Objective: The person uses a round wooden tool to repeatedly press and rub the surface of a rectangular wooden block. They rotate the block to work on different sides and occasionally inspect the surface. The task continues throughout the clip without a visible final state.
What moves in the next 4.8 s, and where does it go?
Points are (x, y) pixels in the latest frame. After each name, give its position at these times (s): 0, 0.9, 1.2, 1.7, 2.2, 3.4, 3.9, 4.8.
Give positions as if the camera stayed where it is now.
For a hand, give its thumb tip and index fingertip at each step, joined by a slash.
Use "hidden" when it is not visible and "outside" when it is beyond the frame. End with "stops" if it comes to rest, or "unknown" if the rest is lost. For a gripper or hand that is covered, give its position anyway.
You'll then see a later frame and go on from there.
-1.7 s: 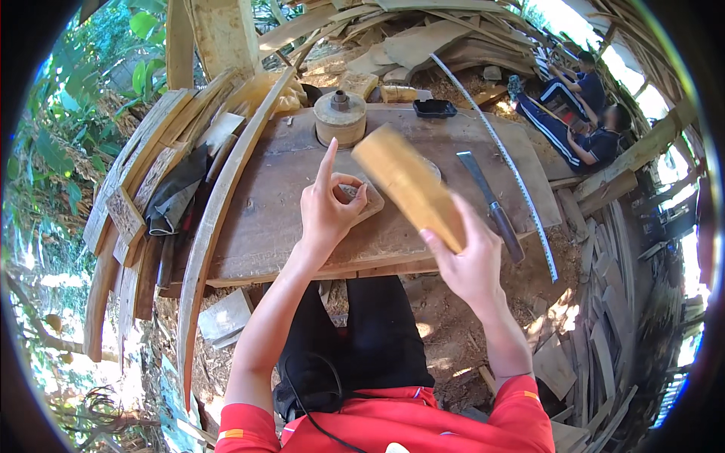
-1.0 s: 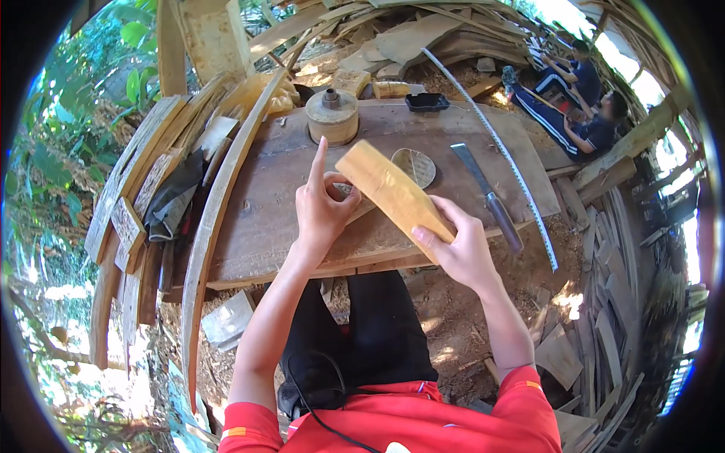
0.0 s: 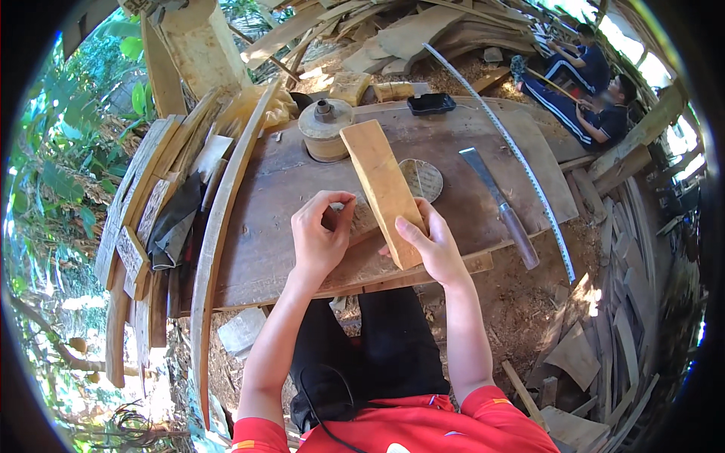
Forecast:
long yellow wooden mallet block: (384, 193) (393, 194) (443, 178) (408, 199) (404, 212) (382, 174) (416, 170) (471, 170)
small rectangular carved wooden block: (356, 220) (356, 220) (356, 220) (356, 220) (356, 220) (356, 220) (356, 220) (341, 178)
left hand: (349, 204)/(347, 200) (349, 210)/(342, 178) (355, 207)/(334, 164) (357, 207)/(321, 156) (357, 207)/(311, 157) (322, 199)/(319, 191) (325, 223)/(309, 192) (372, 197)/(305, 148)
right hand: (397, 219)/(395, 209) (404, 234)/(420, 204) (453, 238)/(482, 195) (430, 245)/(460, 201) (422, 253)/(445, 210) (399, 200)/(388, 196) (424, 198)/(404, 185) (461, 202)/(480, 183)

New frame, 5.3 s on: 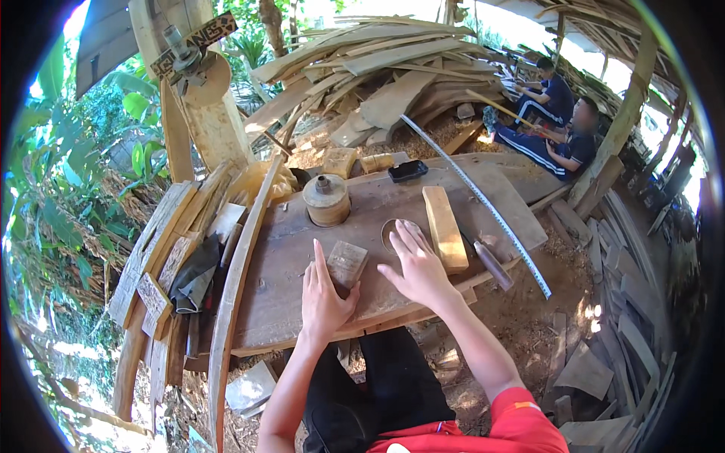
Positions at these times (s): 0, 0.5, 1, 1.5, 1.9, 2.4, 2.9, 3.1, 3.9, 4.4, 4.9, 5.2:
small rectangular carved wooden block: (346, 264) (343, 269) (347, 265) (346, 264) (346, 265) (349, 265) (340, 272) (329, 276) (339, 269) (335, 269) (348, 273) (347, 276)
round flat sanding disc: (399, 234) (383, 238) (342, 274) (343, 272) (347, 274) (347, 276) (356, 249) (338, 259) (338, 271) (348, 249) (364, 251) (367, 257)
left hand: (352, 286)/(310, 241) (351, 289)/(301, 243) (351, 289)/(295, 244) (351, 289)/(294, 244) (352, 289)/(292, 245) (351, 289)/(293, 244) (346, 280)/(336, 267) (340, 283)/(330, 275) (340, 285)/(331, 281) (342, 282)/(321, 257) (352, 293)/(328, 266) (349, 290)/(327, 266)
right hand: (386, 262)/(393, 231) (371, 256)/(383, 245) (344, 289)/(344, 273) (349, 283)/(344, 266) (349, 282)/(345, 267) (346, 277)/(344, 265) (345, 266)/(340, 252) (332, 280)/(327, 265) (335, 284)/(330, 269) (340, 268)/(334, 251) (351, 271)/(350, 258) (349, 287)/(347, 272)

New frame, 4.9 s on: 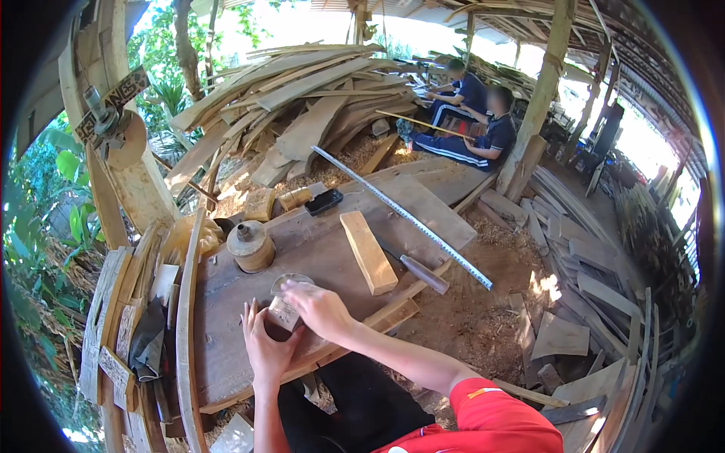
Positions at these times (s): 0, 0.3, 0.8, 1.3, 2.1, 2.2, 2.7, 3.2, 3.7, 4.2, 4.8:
small rectangular carved wooden block: (283, 314) (284, 316) (287, 316) (272, 326) (281, 318) (281, 317) (282, 323) (289, 318) (284, 324) (288, 320) (286, 312)
round flat sanding disc: (292, 290) (297, 295) (299, 298) (276, 303) (280, 311) (293, 282) (296, 293) (288, 320) (290, 313) (292, 300) (286, 329)
left hand: (296, 330)/(267, 309) (292, 328)/(266, 309) (296, 329)/(272, 313) (287, 328)/(275, 320) (287, 329)/(274, 319) (286, 323)/(272, 314) (300, 333)/(252, 296) (301, 338)/(246, 298) (301, 338)/(245, 297) stops
right hand: (288, 310)/(285, 297) (290, 325)/(285, 312) (295, 313)/(291, 302) (274, 323)/(266, 309) (289, 316)/(283, 305) (293, 304)/(287, 291) (292, 308)/(287, 296) (294, 331)/(288, 319) (295, 326)/(288, 317) (296, 318)/(291, 310) (294, 325)/(288, 317)

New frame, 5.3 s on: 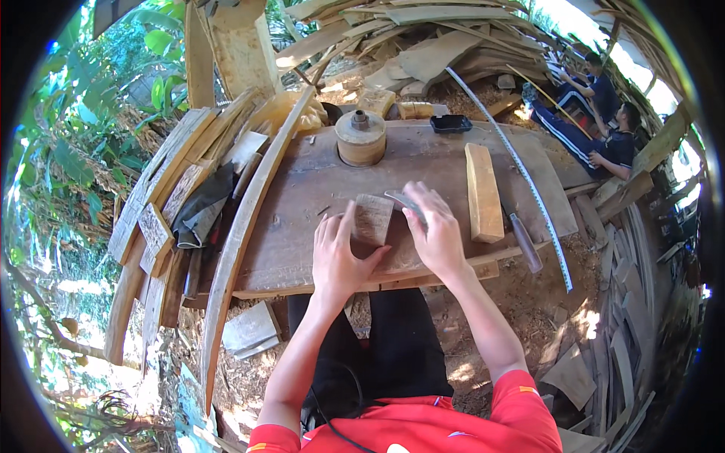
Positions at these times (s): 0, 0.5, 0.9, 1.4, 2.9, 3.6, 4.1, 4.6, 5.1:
long yellow wooden mallet block: (484, 193) (481, 181) (475, 176) (474, 176) (449, 159) (463, 180) (466, 180) (475, 166) (632, 248)
small rectangular carved wooden block: (370, 220) (371, 217) (363, 178) stops
round flat sanding disc: (403, 203) (469, 194) stops
narrow chisel with wooden handle: hidden hidden hidden hidden (366, 233) (416, 233) (422, 229) (432, 213) (420, 173)
left hand: (384, 250)/(347, 200) (386, 243)/(353, 209) (306, 208)/(286, 192) (245, 180)/(236, 181) (365, 248)/(368, 207) (417, 249)/(436, 226) (443, 252)/(443, 236) (464, 215)/(444, 215) (449, 171)/(427, 178)
right hand: (409, 210)/(414, 184) (470, 214)/(479, 191) (473, 203)/(479, 182) (469, 200)/(489, 178) (452, 187)/(445, 174) (482, 196)/(454, 180) (482, 195)/(455, 183) (482, 203)/(462, 188) (571, 274)/(569, 211)

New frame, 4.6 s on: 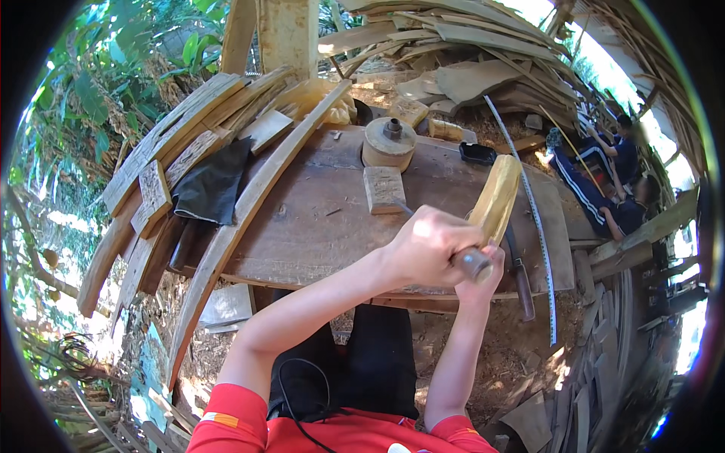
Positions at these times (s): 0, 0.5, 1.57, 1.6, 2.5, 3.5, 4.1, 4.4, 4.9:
long yellow wooden mallet block: (495, 203) (628, 328) (539, 340) (546, 389) (499, 330) (466, 319) (471, 321) (505, 302) (546, 218)
narrow chisel with wooden handle: (447, 243) (447, 201) (436, 233) (438, 236) (420, 249) (405, 239) (432, 255) (437, 211) (438, 184)
left hand: (478, 253)/(460, 249) (477, 207)/(453, 208) (454, 243)/(452, 238) (453, 245)/(452, 239) (446, 257)/(437, 251) (420, 245)/(412, 236) (467, 252)/(440, 259) (468, 208)/(440, 215) (466, 200)/(452, 197)
right hand: (493, 241)/(477, 221) (570, 339)/(580, 276) (462, 346)/(488, 321) (466, 360)/(494, 334) (446, 354)/(480, 325) (434, 345)/(450, 327) (441, 346)/(457, 326) (473, 340)/(499, 306) (503, 309)/(535, 271)

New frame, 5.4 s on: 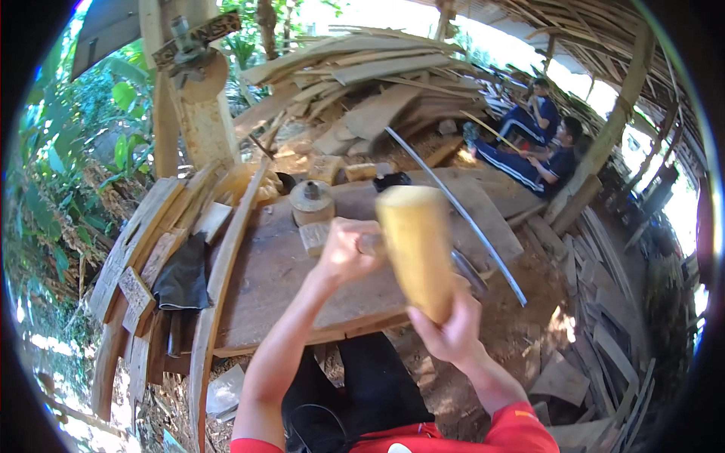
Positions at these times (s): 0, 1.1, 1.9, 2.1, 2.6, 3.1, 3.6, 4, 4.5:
long yellow wooden mallet block: (417, 249) (431, 296) (443, 330) (442, 330) (448, 333) (449, 329) (444, 331) (448, 328) (477, 288)
small rectangular carved wooden block: (316, 238) (316, 238) (320, 239) (316, 250) (333, 245) (339, 241) (326, 238) stops
narrow chisel with wooden handle: (362, 243) (366, 262) (294, 228) (297, 227) (305, 228) (298, 251) (331, 267) (374, 292) (374, 256)
left hand: (389, 242)/(388, 238) (387, 265)/(382, 263) (332, 252)/(297, 234) (322, 263)/(292, 232) (339, 259)/(311, 230) (328, 261)/(329, 231) (366, 270)/(354, 267) (413, 301)/(382, 301) (402, 246)/(379, 258)
right hand: (428, 313)/(437, 288) (417, 339)/(432, 313) (427, 362)/(438, 350) (426, 359)/(437, 348) (430, 360)/(440, 349) (428, 358)/(439, 342) (425, 360)/(436, 341) (430, 357)/(442, 334) (458, 330)/(474, 292)

